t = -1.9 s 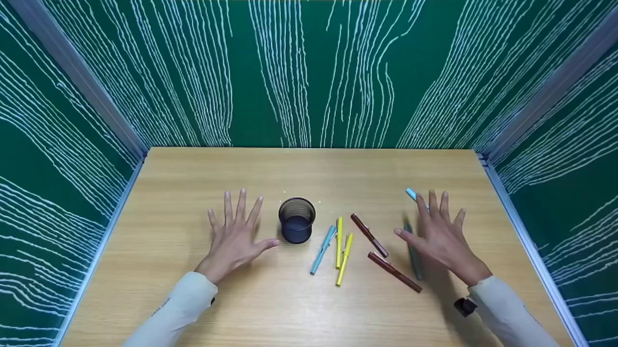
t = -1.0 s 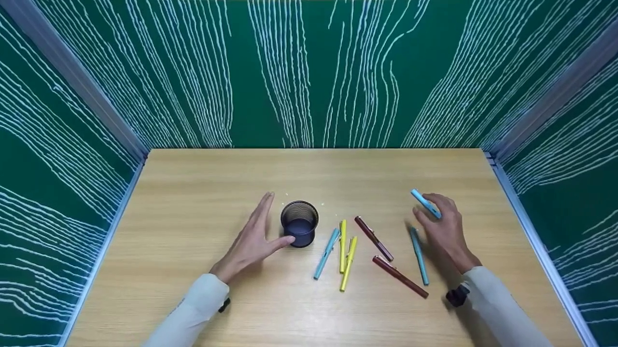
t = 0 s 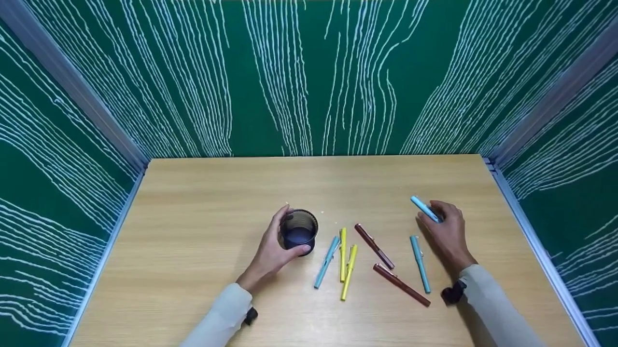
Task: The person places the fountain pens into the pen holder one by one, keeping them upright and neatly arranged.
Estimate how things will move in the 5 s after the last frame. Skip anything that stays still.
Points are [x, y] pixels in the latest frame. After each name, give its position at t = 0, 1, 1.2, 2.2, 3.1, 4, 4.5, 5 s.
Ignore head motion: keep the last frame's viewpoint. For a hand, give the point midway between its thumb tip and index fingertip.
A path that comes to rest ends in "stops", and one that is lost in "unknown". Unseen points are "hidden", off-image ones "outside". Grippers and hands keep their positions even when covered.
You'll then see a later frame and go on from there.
light blue fountain pen: [428, 212] [424, 211] [422, 210] [395, 199] [370, 202] [335, 202] [316, 210] [309, 216]
right hand: [438, 206] [433, 209] [431, 208] [406, 196] [378, 196] [345, 197] [327, 204] [320, 212]

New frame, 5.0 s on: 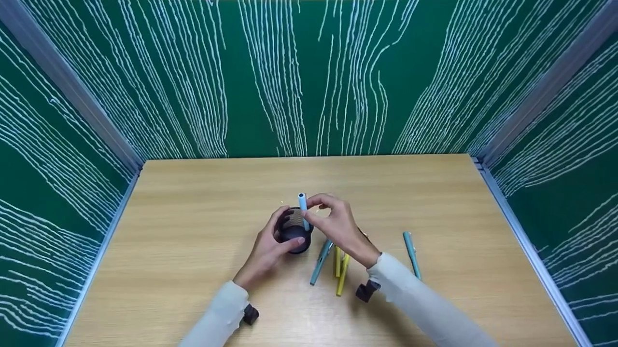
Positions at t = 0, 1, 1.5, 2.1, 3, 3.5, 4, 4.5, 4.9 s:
light blue fountain pen: [304, 212] [299, 225] [299, 226] [290, 229] stops
right hand: [315, 208] [311, 224] [311, 224] [330, 221] [391, 227] [420, 237] [425, 244] stops

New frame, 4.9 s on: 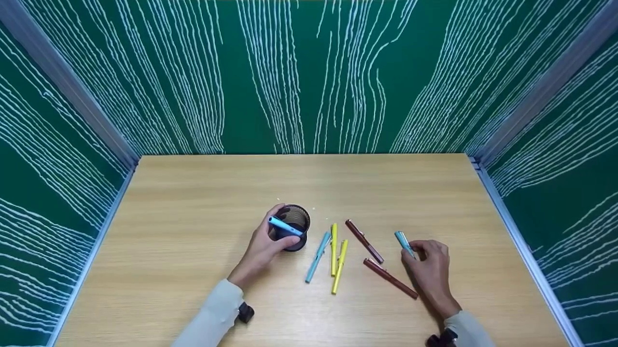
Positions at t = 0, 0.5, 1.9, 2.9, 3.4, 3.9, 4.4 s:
light blue fountain pen: [410, 254] [412, 249] [390, 221] [363, 210] [346, 206] [328, 204] [308, 203]
right hand: [418, 246] [420, 243] [400, 216] [371, 202] [354, 199] [337, 198] [316, 197]

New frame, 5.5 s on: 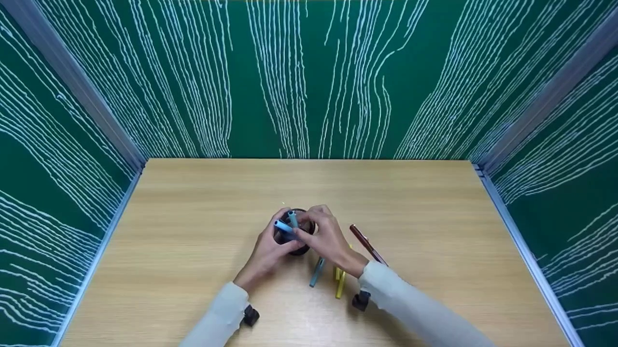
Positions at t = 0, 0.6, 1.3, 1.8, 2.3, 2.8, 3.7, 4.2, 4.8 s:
dark red fountain pen: [369, 246] [369, 246] [369, 246] [369, 246] [369, 246] [369, 246] [368, 243] [371, 236] [369, 225]
right hand: [306, 225] [307, 225] [323, 222] [349, 223] [370, 229] [375, 236] [374, 238] [376, 233] [376, 223]

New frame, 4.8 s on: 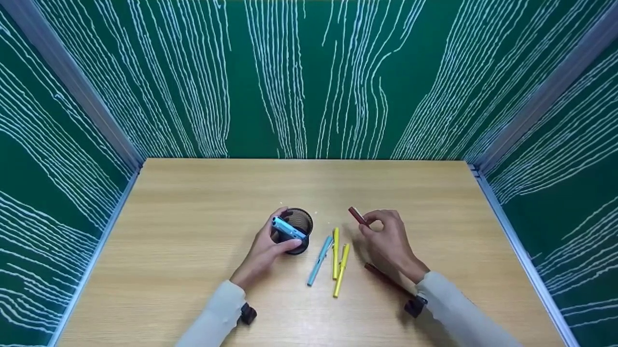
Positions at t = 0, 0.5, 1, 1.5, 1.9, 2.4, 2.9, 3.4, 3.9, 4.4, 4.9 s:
dark red fountain pen: [366, 225] [355, 221] [339, 214] [339, 215] [338, 216] [327, 212] [308, 207] [297, 207] [297, 215] [294, 219] [294, 220]
right hand: [373, 223] [362, 217] [345, 212] [344, 212] [344, 213] [334, 208] [316, 202] [304, 202] [304, 211] [305, 214] [328, 217]

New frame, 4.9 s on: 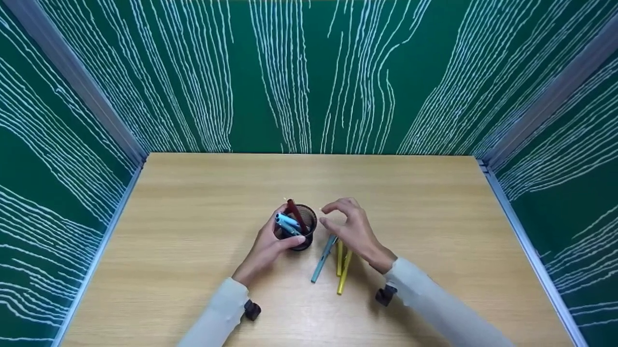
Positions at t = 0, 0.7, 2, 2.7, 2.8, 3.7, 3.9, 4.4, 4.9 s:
dark red fountain pen: [395, 279] [395, 279] [395, 279] [396, 276] [396, 277] [387, 258] [382, 248] [369, 229] [357, 215]
right hand: [332, 214] [368, 234] [390, 265] [394, 270] [395, 270] [389, 253] [386, 244] [374, 224] [363, 210]

